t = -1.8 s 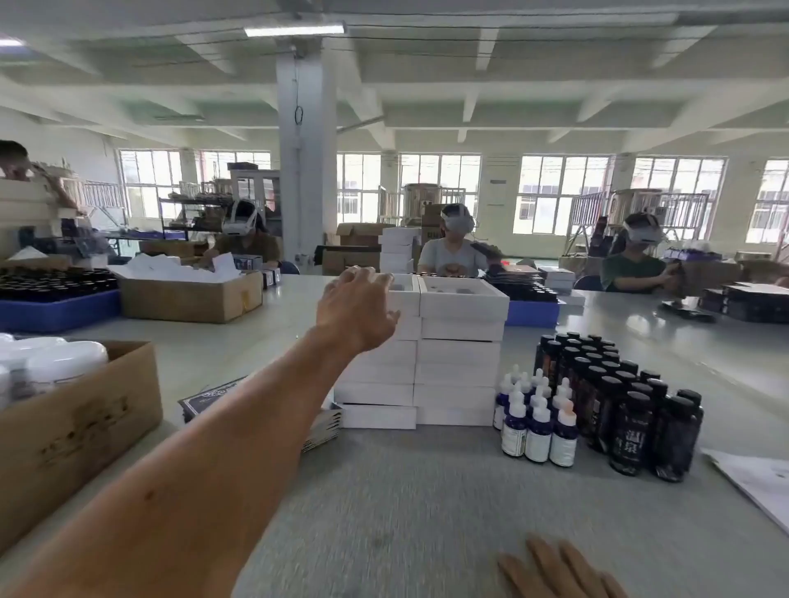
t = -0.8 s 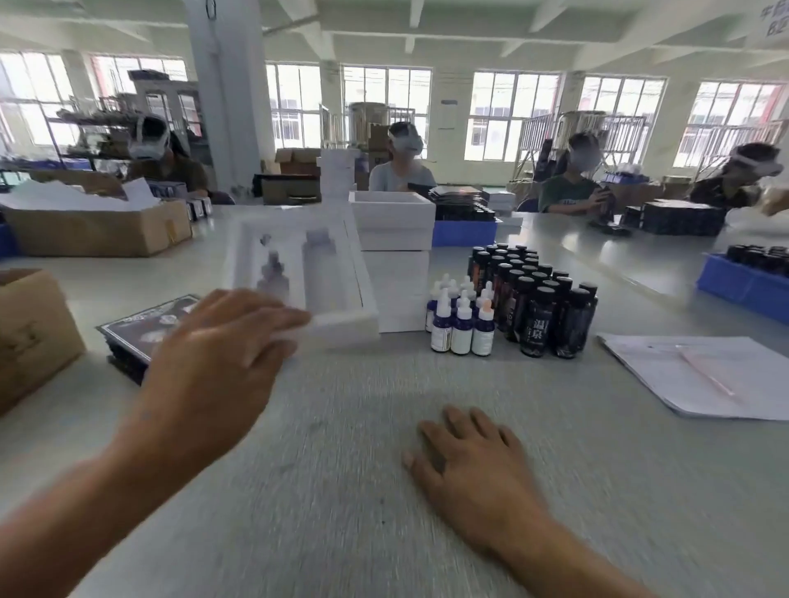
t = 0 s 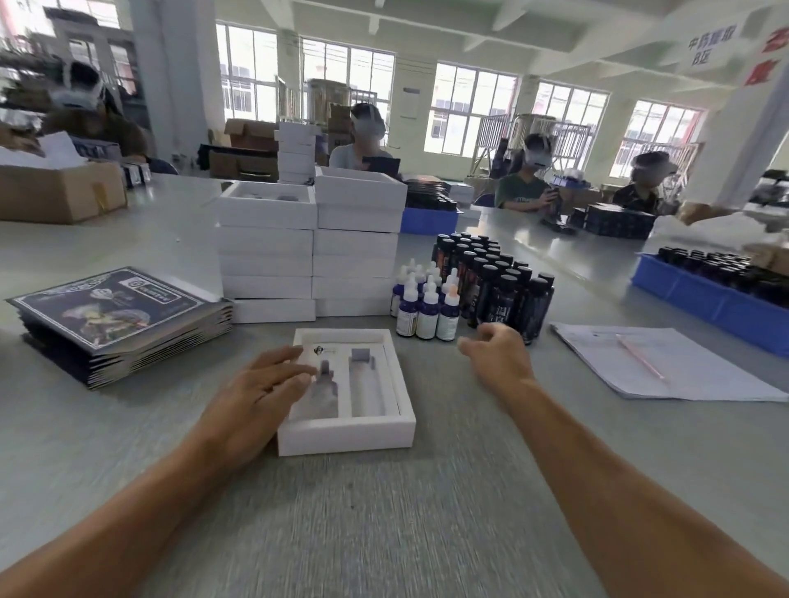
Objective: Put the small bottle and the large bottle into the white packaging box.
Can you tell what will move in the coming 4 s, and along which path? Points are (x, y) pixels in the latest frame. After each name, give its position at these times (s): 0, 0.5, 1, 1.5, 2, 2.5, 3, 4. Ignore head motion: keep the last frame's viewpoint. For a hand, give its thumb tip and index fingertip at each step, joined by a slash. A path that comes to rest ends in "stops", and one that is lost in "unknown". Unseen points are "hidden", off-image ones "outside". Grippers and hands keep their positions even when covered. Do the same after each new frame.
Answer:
small blue dropper bottle: (449, 317) (449, 314) (350, 368) (312, 400) (329, 407) (349, 415) stops
large black bottle: (533, 311) (533, 311) (533, 311) (533, 311) (533, 311) (533, 311) (532, 311) (394, 384)
left hand: (306, 376)/(323, 372) (308, 387)/(318, 362) (300, 366)/(308, 355) (294, 363)/(305, 354) (317, 374)/(328, 363) (356, 420)/(358, 392) (366, 430)/(382, 386) (352, 403)/(361, 382)
right hand: (459, 340)/(479, 325) (439, 327)/(453, 317) (338, 378)/(358, 344) (318, 381)/(326, 393) (325, 394)/(326, 406) (465, 339)/(463, 333) (514, 324)/(531, 327) (357, 381)/(377, 367)

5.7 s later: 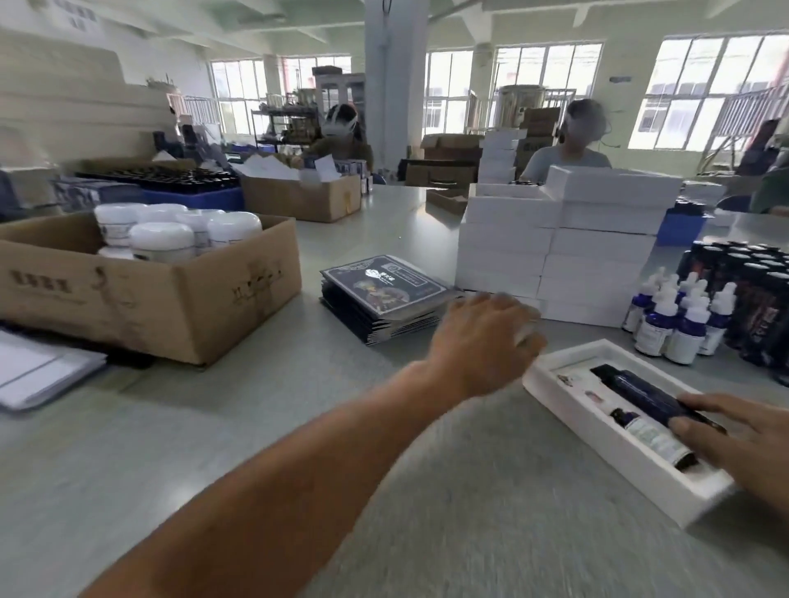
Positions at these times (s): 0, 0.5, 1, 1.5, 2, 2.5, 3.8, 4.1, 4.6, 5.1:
white packaging tray: hidden hidden hidden (723, 454) (734, 461) (721, 455) (712, 464) (707, 472) hidden hidden
dark printed box sleeve: (385, 284) (416, 306) (456, 336) (509, 375) (530, 377) (515, 382) (511, 384) (524, 392) (590, 421) (642, 431)

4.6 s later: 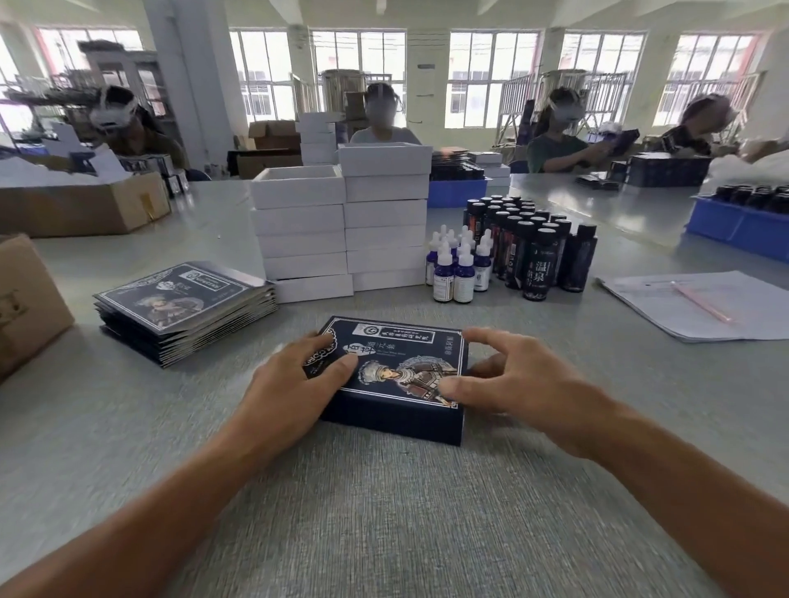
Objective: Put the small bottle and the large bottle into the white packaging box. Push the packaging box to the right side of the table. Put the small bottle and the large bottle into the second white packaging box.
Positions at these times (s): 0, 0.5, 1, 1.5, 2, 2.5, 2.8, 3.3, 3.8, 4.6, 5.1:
dark printed box sleeve: (388, 372) (425, 367) (673, 360) (668, 304) (672, 292) stops
white paper sheets: (705, 303) (705, 303) (705, 303) (705, 303) (705, 303) (705, 303) (705, 303) outside (696, 249) (688, 256) (688, 256)
left hand: (352, 354)/(333, 329) (357, 344)/(354, 309) (350, 367)/(340, 331) (363, 366)/(354, 331) (580, 417)/(561, 380) (619, 372)/(594, 355) (621, 372)/(595, 350) (622, 369)/(600, 350) (621, 368)/(598, 342) (568, 354)/(573, 358) (414, 280)/(430, 275)
right hand: (439, 388)/(451, 328) (445, 420)/(457, 352) (714, 419)/(737, 390) (676, 333)/(714, 330) (662, 322)/(695, 322) (658, 308)/(694, 300) (657, 308)/(702, 284) (785, 285)/(776, 314) (736, 259)/(740, 271) (512, 302)/(511, 301) (463, 289)/(472, 279)

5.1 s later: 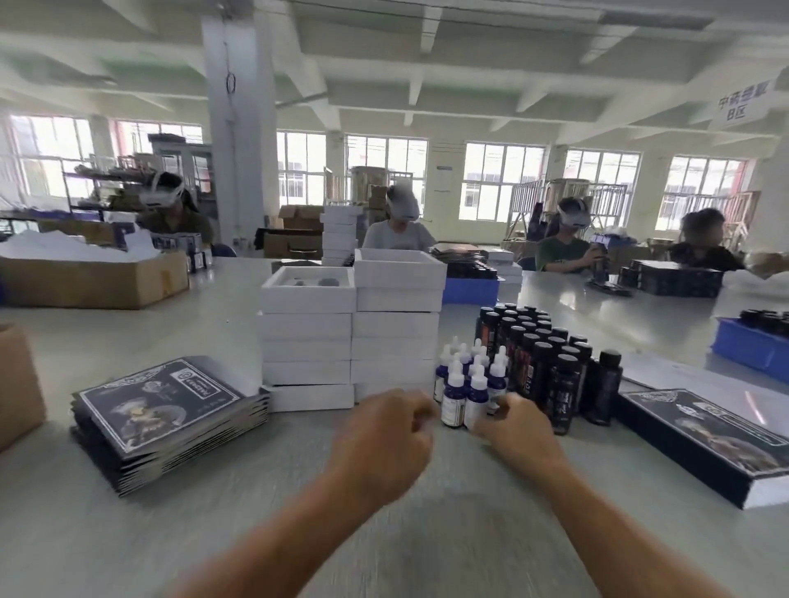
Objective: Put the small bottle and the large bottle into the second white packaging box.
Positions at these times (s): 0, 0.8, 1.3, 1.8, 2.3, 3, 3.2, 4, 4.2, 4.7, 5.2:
white packaging tray: (399, 269) (409, 256) (406, 490) (400, 506) (422, 511) (422, 511) (422, 511) (422, 511) (422, 511) (422, 511) (448, 521)
small blue dropper bottle: (476, 404) (490, 399) (499, 407) (390, 505) (390, 535) (437, 565) stops
large black bottle: (561, 395) (561, 395) (561, 395) (561, 395) (561, 395) (561, 395) (561, 395) (508, 442) (457, 508) (443, 523) (419, 536)
left hand: (421, 417)/(439, 411) (399, 276)/(401, 252) (428, 591)/(431, 528) (349, 491)/(338, 459) (349, 491)/(337, 459) (432, 532)/(447, 502) (440, 547)/(460, 514) (432, 540)/(443, 515) (429, 542)/(442, 514) (428, 541)/(441, 516) (422, 524)/(420, 491)
right hand: (475, 419)/(485, 404) (475, 408)/(482, 413) (482, 427)/(486, 440) (373, 529)/(391, 466) (378, 530)/(385, 533) (547, 452)/(544, 456) (550, 434)/(567, 439) (490, 460)/(509, 440) (443, 523)/(456, 447) (435, 528)/(449, 502) (457, 526)/(435, 496)

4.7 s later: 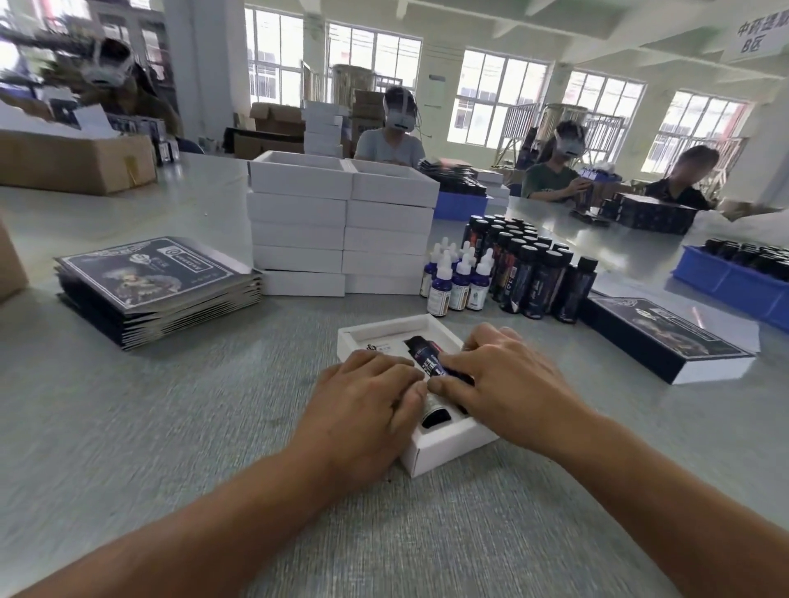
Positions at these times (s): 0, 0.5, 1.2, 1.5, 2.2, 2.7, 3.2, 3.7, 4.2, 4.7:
white packaging tray: (417, 388) (413, 388) (409, 386) (418, 386) (506, 416) (503, 410) (470, 381) (497, 389) (514, 358) (482, 374)
large black bottle: (436, 367) (419, 366) (532, 393) stops
dark printed box sleeve: (145, 271) (145, 271) (152, 269) (154, 265) (369, 361) (369, 354) (338, 333) (357, 350) (315, 322) (295, 346)
left hand: (423, 381)/(430, 372) (417, 369)/(412, 352) (206, 296)/(168, 310) (189, 282)/(177, 282) (324, 331)/(284, 329) (327, 321)/(295, 332) (290, 320)/(285, 327) (275, 290)/(275, 316) (219, 283)/(230, 315) (191, 299)/(193, 305)
right hand: (426, 377)/(435, 365) (446, 374)/(429, 351) (437, 388)/(436, 353) (445, 385)/(441, 361) (541, 409)/(577, 428) (526, 391)/(569, 425) (503, 364)/(541, 392) (531, 370)/(543, 390) (566, 354)/(569, 362) (536, 365)/(544, 369)

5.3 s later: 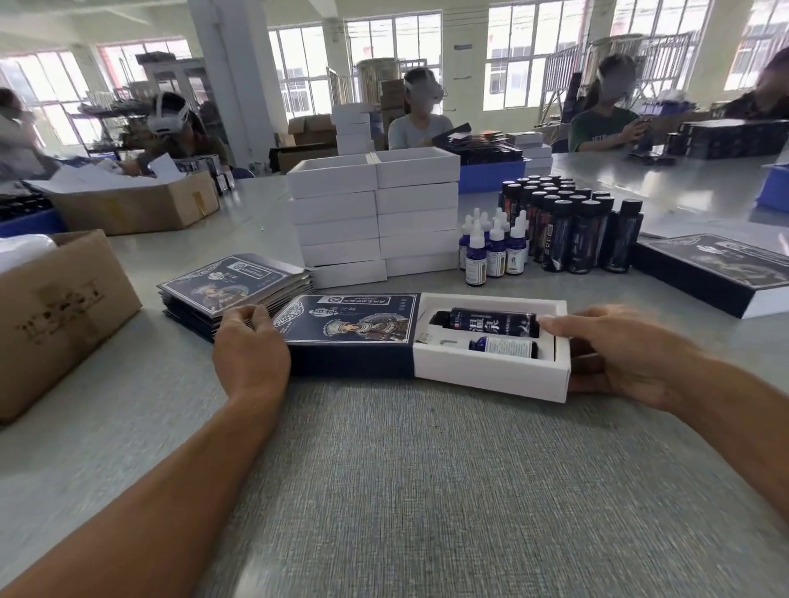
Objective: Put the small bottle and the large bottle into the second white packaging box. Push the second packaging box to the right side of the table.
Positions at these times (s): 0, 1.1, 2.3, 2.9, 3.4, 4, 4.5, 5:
white packaging tray: (491, 343) (515, 344) hidden hidden hidden hidden hidden hidden
dark printed box sleeve: (345, 332) (360, 335) (434, 338) (618, 221) (756, 238) (749, 244) (731, 233) (719, 223)
left hand: (254, 306)/(257, 308) (298, 305)/(294, 321) (394, 321)/(370, 300) (394, 324)/(389, 297) (365, 367)/(359, 345) (373, 362)/(367, 337) (406, 338)/(395, 314) (434, 353)/(432, 351)
right hand: (536, 325)/(541, 324) (558, 325)/(559, 324) (481, 328)/(479, 336) (710, 220)/(712, 226) outside (785, 249)/outside (778, 222)/outside (506, 274)/(516, 276)

